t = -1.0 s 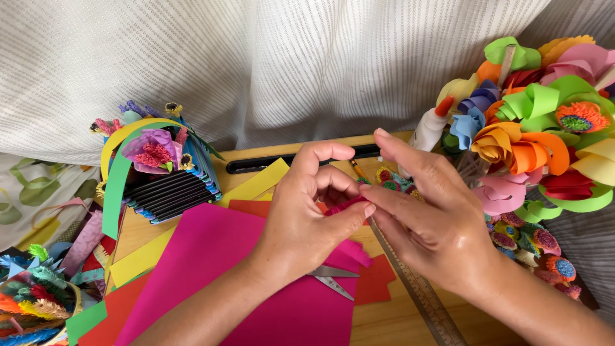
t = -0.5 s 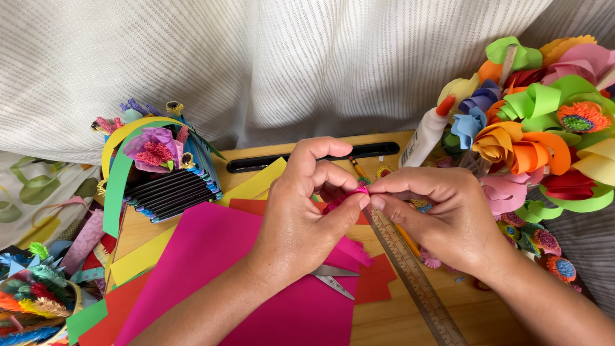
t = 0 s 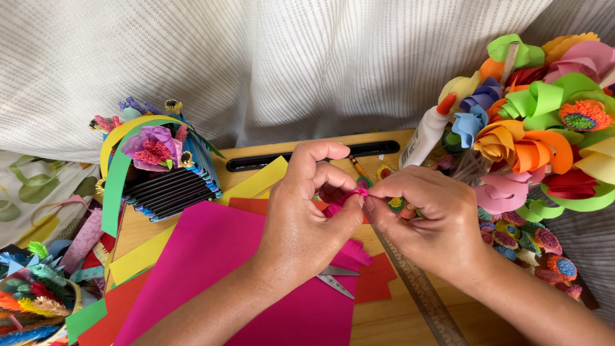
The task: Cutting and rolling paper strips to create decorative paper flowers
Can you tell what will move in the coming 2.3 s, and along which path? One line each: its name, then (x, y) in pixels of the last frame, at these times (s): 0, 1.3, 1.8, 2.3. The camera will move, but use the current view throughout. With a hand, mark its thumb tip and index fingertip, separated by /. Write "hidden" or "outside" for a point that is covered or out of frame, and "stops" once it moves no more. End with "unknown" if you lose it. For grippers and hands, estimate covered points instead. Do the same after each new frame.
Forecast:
left hand: (356, 197)/(343, 158) (365, 198)/(355, 153) (356, 199)/(349, 152) (355, 196)/(349, 152)

